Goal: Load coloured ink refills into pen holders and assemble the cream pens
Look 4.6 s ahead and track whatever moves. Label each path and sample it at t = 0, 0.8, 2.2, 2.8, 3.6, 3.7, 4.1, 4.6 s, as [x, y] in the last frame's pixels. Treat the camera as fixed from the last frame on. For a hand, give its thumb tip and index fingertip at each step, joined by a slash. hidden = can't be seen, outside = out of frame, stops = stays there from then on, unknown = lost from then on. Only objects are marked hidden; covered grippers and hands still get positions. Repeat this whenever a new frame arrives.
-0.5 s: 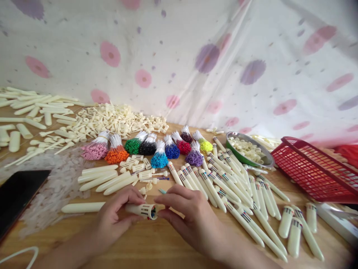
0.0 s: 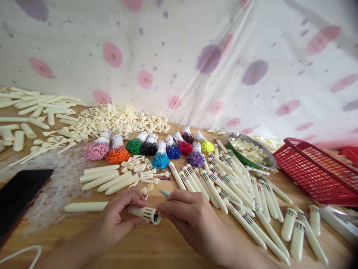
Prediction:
cream slotted pen holder: [144, 214] [145, 213] [144, 209] [136, 204] [136, 200] [137, 200] [133, 196] [131, 195]
teal tweezers: [166, 194] [166, 194] [166, 194] [167, 189] [169, 187] [172, 179] [162, 190] [155, 190]
left hand: [143, 215]/[142, 209] [144, 216]/[144, 210] [144, 215]/[141, 209] [136, 206]/[130, 201] [127, 198]/[127, 197] [126, 198]/[127, 196] [128, 197]/[124, 195] [128, 195]/[123, 195]
right hand: [166, 210]/[153, 214] [166, 213]/[156, 215] [172, 211]/[160, 209] [163, 198]/[157, 199] [177, 187]/[173, 190] [178, 184]/[175, 185] [168, 193]/[166, 196] [157, 192]/[158, 196]

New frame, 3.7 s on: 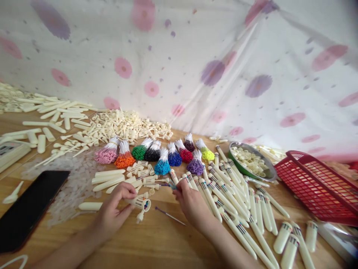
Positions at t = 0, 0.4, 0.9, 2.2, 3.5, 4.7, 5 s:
cream slotted pen holder: [140, 203] [137, 200] [135, 199] [134, 198] [136, 207] stops
teal tweezers: [172, 186] [162, 199] [156, 198] [154, 199] [152, 205] [147, 205] [149, 202]
left hand: [131, 201]/[132, 200] [132, 200]/[129, 199] [133, 199]/[128, 198] [123, 195]/[126, 198] [132, 204]/[134, 201] stops
right hand: [178, 191]/[175, 191] [167, 202]/[165, 204] [158, 200]/[158, 203] [156, 199]/[158, 205] [161, 209]/[159, 216] [157, 210]/[165, 220] [162, 201]/[165, 210]

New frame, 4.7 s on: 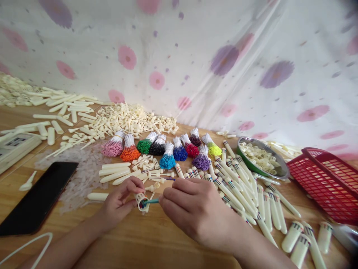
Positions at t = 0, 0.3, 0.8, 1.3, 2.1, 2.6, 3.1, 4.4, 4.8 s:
cream slotted pen holder: [141, 201] [141, 199] [139, 191] [140, 188] [140, 189] [141, 191] [143, 191] stops
teal tweezers: hidden [155, 197] [173, 188] [176, 195] stops
purple-tipped ink refill: [164, 204] [164, 204] [164, 204] [166, 196] [169, 181] [164, 185] [163, 186] [154, 190] hidden
left hand: [139, 197]/[140, 195] [138, 195]/[139, 193] [134, 190]/[133, 189] [135, 188]/[134, 189] [136, 189]/[133, 189] [138, 191]/[136, 190] [139, 191]/[137, 190] [139, 191]/[138, 191] [141, 195]/[139, 193]
right hand: [163, 203]/[171, 213] [168, 195]/[171, 204] [175, 190]/[178, 188] [170, 204]/[164, 205] [189, 179]/[193, 179] [177, 183]/[182, 185] [174, 184]/[179, 185] [157, 189]/[153, 192] [170, 186]/[170, 185]

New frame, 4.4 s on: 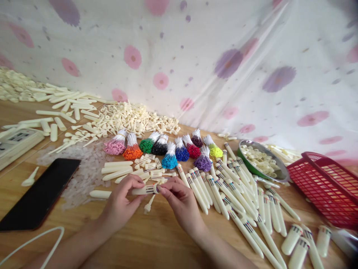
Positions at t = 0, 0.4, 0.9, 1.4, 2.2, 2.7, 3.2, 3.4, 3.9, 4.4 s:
cream slotted pen holder: [146, 191] [146, 192] [145, 191] [148, 196] [149, 196] [148, 196] [143, 190] [142, 187] [141, 185] [142, 184]
teal tweezers: [181, 194] [181, 194] [175, 182] [172, 192] [171, 193] [165, 198] [174, 195] [165, 193] [166, 195] [174, 202]
left hand: [142, 189]/[141, 190] [144, 194]/[142, 191] [144, 196]/[144, 190] [146, 199]/[148, 191] [147, 198]/[149, 192] [140, 193]/[145, 193] [135, 189]/[137, 190] [134, 186]/[137, 187] [138, 185]/[137, 184] [140, 185]/[137, 184]
right hand: [160, 188]/[157, 191] [173, 185]/[173, 185] [178, 185]/[175, 182] [180, 197]/[172, 191] [179, 196]/[171, 192] [173, 201]/[166, 197] [177, 197]/[175, 198] [167, 201]/[170, 197] [168, 190]/[171, 196] [177, 181]/[178, 188]

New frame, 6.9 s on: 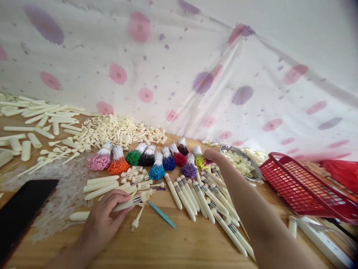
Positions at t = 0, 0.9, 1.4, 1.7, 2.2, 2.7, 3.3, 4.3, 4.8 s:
cream slotted pen holder: [132, 202] [132, 201] [133, 201] [133, 202] [136, 205] [137, 207] [138, 208] [137, 208] [134, 208]
teal tweezers: [162, 214] [162, 214] [162, 214] [162, 214] [162, 214] [162, 214] [162, 214] [162, 214] [159, 196]
yellow-tipped ink refill: hidden [201, 165] [197, 179] [172, 198] [166, 196] [165, 199] [165, 202] [150, 204] hidden
left hand: [130, 204]/[128, 201] [132, 204]/[129, 202] [133, 205]/[130, 199] [131, 206]/[132, 202] [132, 208]/[134, 204] [134, 211]/[136, 205] [134, 212]/[137, 206] [132, 211]/[135, 206] [131, 213]/[132, 206]

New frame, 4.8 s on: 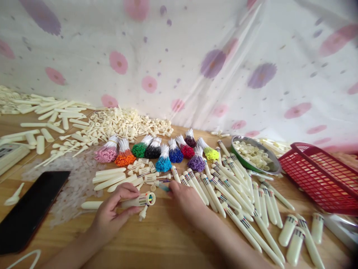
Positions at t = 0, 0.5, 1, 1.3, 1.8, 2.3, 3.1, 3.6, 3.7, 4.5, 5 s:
cream slotted pen holder: [140, 200] [140, 200] [141, 201] [141, 201] [144, 204] [143, 206] [143, 209] [144, 211] [143, 209] [145, 203] [129, 186]
teal tweezers: [165, 188] [170, 200] [167, 200] [167, 200] [163, 205] [159, 210] [157, 213] [160, 212] [162, 211] [158, 210] hidden
left hand: [137, 204]/[137, 198] [137, 204]/[138, 198] [138, 206]/[139, 199] [138, 206]/[140, 199] [139, 206]/[141, 203] [135, 204]/[136, 203] [137, 207]/[137, 203] [138, 208]/[139, 206] [137, 207]/[138, 204] [135, 201]/[139, 203] [126, 187]/[123, 186]
right hand: [171, 192]/[170, 192] [177, 200]/[174, 198] [171, 200]/[170, 201] [172, 201]/[171, 202] [170, 204]/[169, 206] [171, 211]/[166, 207] [170, 216]/[165, 216] [174, 214]/[169, 216] [176, 214]/[170, 216] [169, 212]/[169, 223] [169, 201]/[169, 200]

